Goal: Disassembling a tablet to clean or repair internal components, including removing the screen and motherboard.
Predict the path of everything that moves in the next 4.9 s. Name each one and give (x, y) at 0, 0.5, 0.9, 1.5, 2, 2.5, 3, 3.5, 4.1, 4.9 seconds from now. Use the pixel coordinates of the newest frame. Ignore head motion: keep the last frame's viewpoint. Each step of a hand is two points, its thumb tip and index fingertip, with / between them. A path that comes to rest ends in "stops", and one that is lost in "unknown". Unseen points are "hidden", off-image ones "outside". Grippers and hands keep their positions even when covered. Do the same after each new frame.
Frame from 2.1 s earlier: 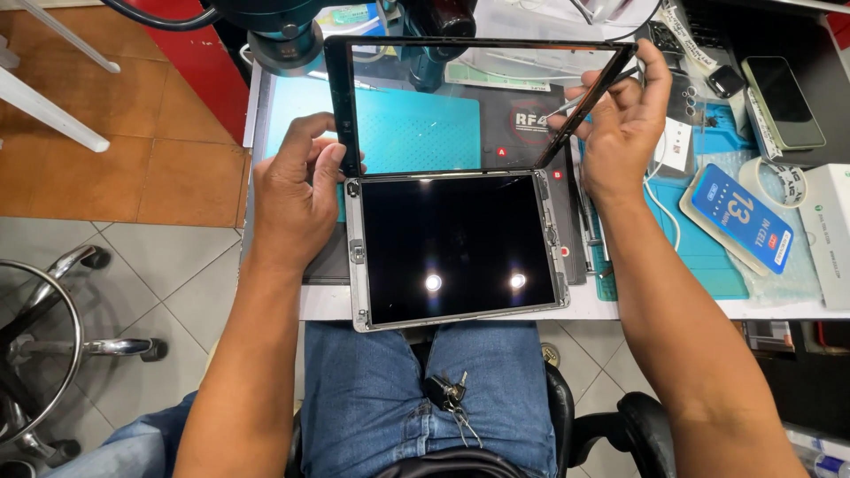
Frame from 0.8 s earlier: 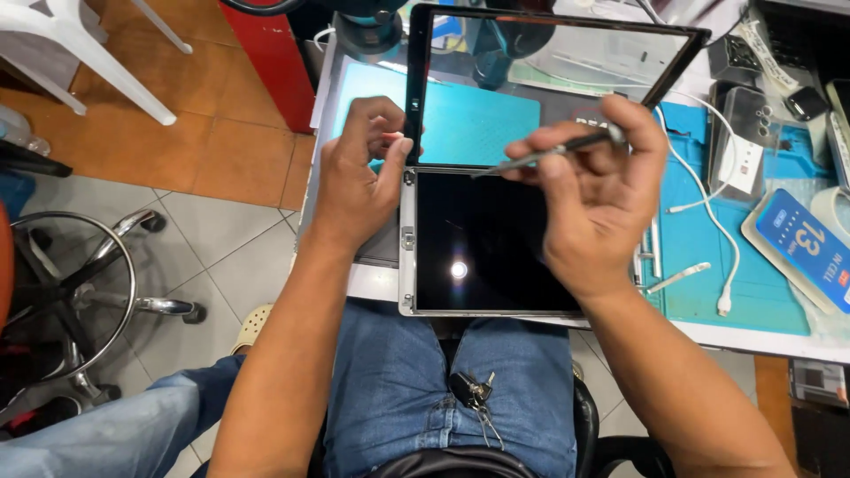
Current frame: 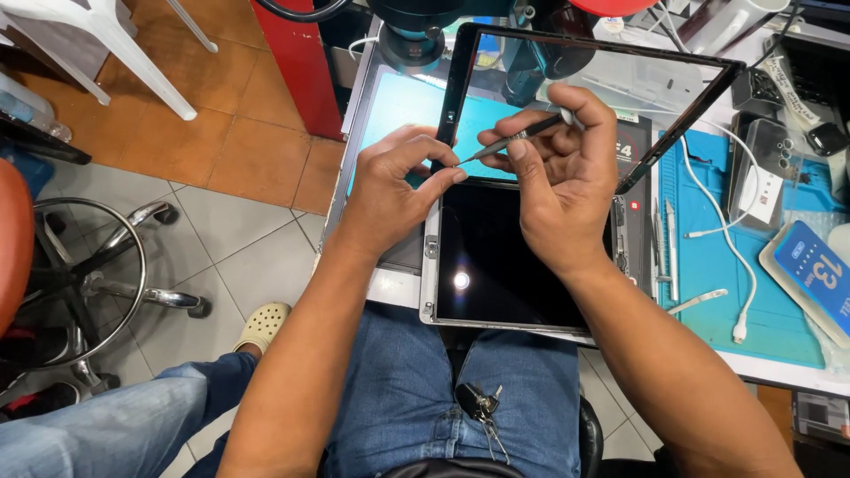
precision screwdriver: (515, 137) (509, 142) (506, 146) (483, 149) (459, 156) (455, 156) (447, 152) (444, 162) (440, 158) (437, 156)
left hand: (464, 174)/(455, 168) (466, 176)/(451, 171) (463, 175)/(450, 169) (422, 153)/(445, 149) (420, 153)/(432, 150) (420, 152)/(422, 138) (422, 152)/(417, 131) stops
right hand: (516, 141)/(549, 96) (509, 147)/(539, 100) (505, 150)/(529, 111) (484, 154)/(496, 109) (462, 158)/(460, 119) (456, 161)/(453, 121) (433, 158)/(440, 121) (452, 144)/(446, 123) (447, 149)/(435, 122) (444, 154)/(436, 130)

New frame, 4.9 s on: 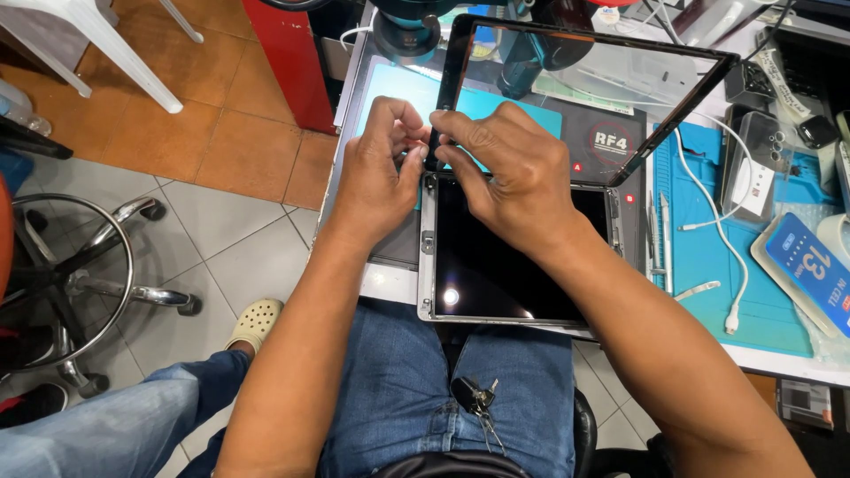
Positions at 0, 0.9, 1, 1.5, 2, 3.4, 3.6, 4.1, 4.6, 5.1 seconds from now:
tablet with silver body: (510, 258) (510, 257) (511, 258) (513, 258) (526, 254) (523, 251) stops
precision screwdriver: (437, 149) (441, 141) (442, 140) (445, 139) (818, 157) (736, 115) (814, 163) (532, 309) stops
left hand: (420, 146)/(417, 124) (419, 147)/(416, 126) (420, 147)/(417, 127) (422, 146)/(416, 128) (429, 147)/(429, 139) (434, 143)/(447, 147) (428, 140)/(439, 136) (441, 341)/(414, 308) (461, 304)/(451, 296) (466, 297)/(460, 297)
right hand: (444, 146)/(436, 122) (444, 140)/(439, 114) (443, 141)/(441, 110) (445, 137)/(438, 113) outside (743, 117)/(774, 88) outside (566, 315)/(607, 284) (562, 310)/(599, 280) (564, 313)/(599, 285)

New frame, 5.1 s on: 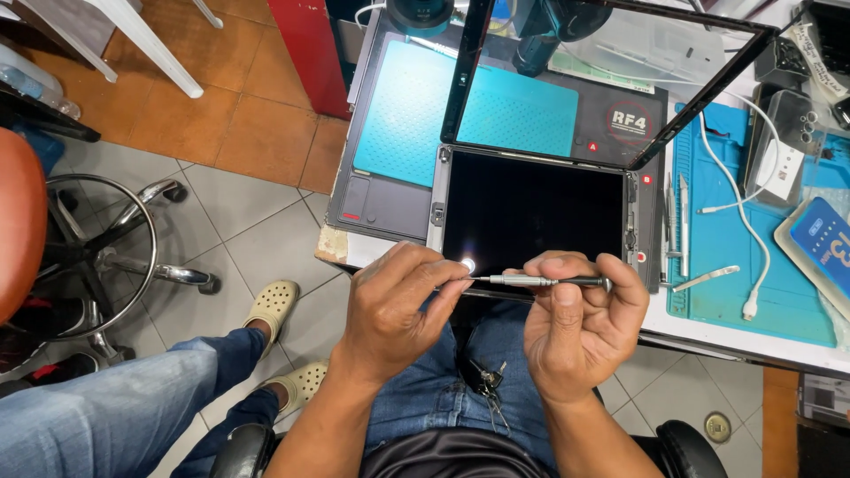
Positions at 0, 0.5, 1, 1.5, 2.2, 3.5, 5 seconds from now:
precision screwdriver: (539, 281) (535, 285) (525, 290) (476, 284) (440, 283) hidden hidden
left hand: (469, 270)/(463, 270) (467, 267)/(466, 269) (466, 265)/(466, 262) (431, 301)/(417, 260) (438, 294)/(426, 268) (424, 290)/(421, 278) (420, 291)/(415, 293)
right hand: (568, 288)/(605, 260) (564, 294)/(601, 269) (552, 308)/(588, 291) (490, 293)/(497, 265) (449, 287)/(454, 267) (438, 280)/(446, 257) (444, 273)/(442, 261)

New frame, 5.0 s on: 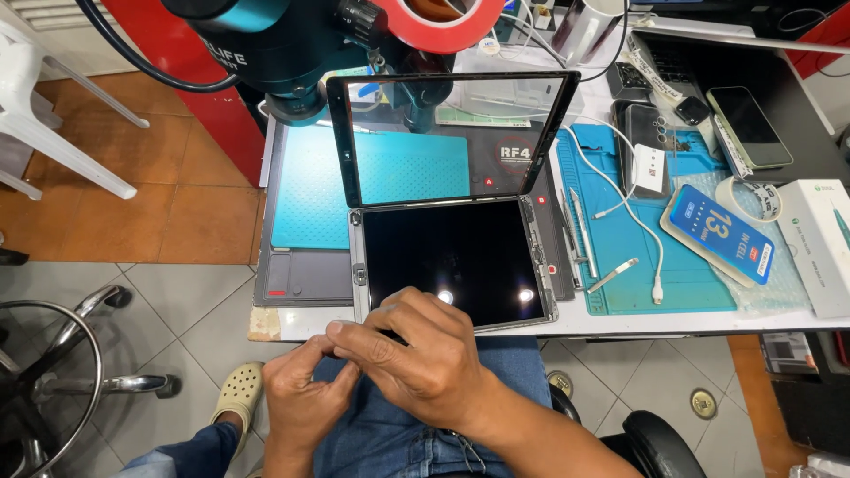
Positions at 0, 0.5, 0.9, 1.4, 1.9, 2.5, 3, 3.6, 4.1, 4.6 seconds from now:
tablet with silver body: (452, 263) (451, 264) (452, 269) (457, 270) (458, 283) (460, 270) (458, 270) stops
black-bordered tablet front glass: (449, 139) (449, 139) (449, 139) (448, 140) (452, 228) (457, 269) stops
precision screwdriver: hidden hidden (605, 243) (601, 76) (641, 247) (577, 342) (577, 342) (582, 343) (587, 340) (586, 332)
left hand: (354, 349)/(348, 352) (357, 347)/(344, 355) (371, 353)/(357, 338) (372, 354)/(355, 333) (370, 354)/(349, 325) (376, 355)/(353, 312) (373, 361)/(348, 319) (381, 358)/(357, 321) (381, 354)/(357, 319) (382, 351)/(358, 315)
right hand: (344, 335)/(333, 325) (360, 333)/(334, 331) (590, 250)/(634, 199) (570, 78)/(565, 71) (606, 226)/(602, 228) (558, 320)/(562, 313) (565, 321)/(563, 310) (557, 317)/(565, 308) (555, 316)/(568, 304) (550, 317)/(563, 301)

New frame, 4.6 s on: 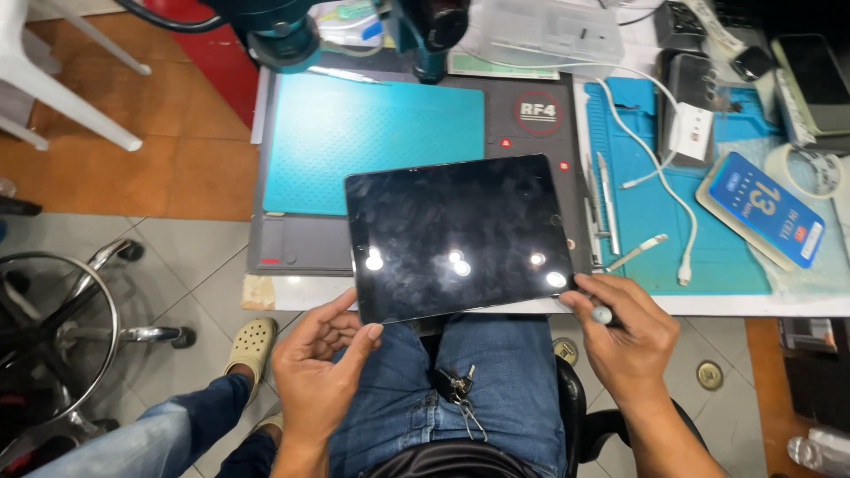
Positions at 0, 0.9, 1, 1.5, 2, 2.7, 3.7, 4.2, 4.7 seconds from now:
tablet with silver body: (460, 240) (459, 242) (456, 248) (460, 285) (519, 255) (683, 139) outside hidden hidden
black-bordered tablet front glass: (460, 238) (458, 240) (456, 246) (459, 283) (514, 256) (692, 135) outside hidden hidden
precision screwdriver: (602, 315) (621, 291) (613, 296) (602, 350) (636, 371) (795, 308) outside outside hidden
left hand: (380, 326)/(355, 287) (373, 312)/(353, 287) (367, 313)/(348, 288) (340, 316)/(340, 284) (402, 260)/(421, 277) (517, 139)/(548, 138) (589, 152)/(577, 151) (591, 150)/(579, 149) (593, 146)/(582, 148)
right hand: (563, 296)/(578, 280) (568, 286)/(571, 264) (562, 294)/(553, 280) (551, 360)/(533, 307) (591, 352)/(591, 291) (758, 275)/(718, 235) outside outside outside

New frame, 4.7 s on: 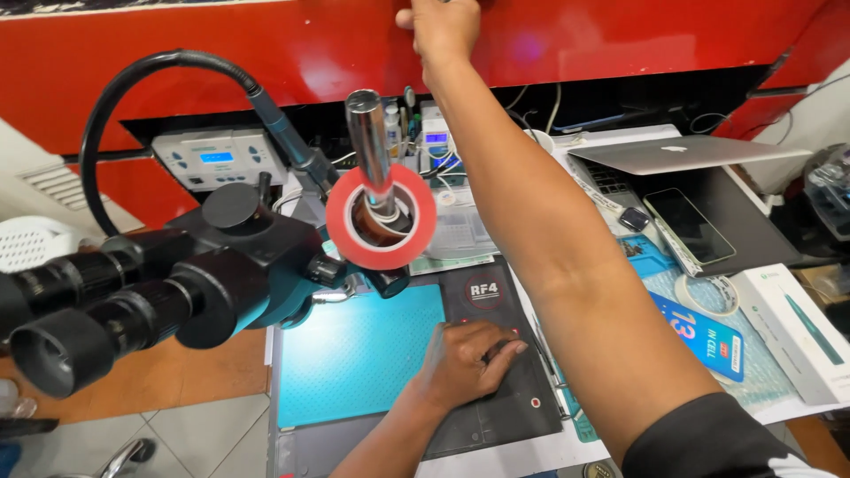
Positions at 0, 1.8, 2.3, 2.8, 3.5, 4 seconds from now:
left hand: (520, 342)/(515, 341) (524, 331)/(516, 328) stops

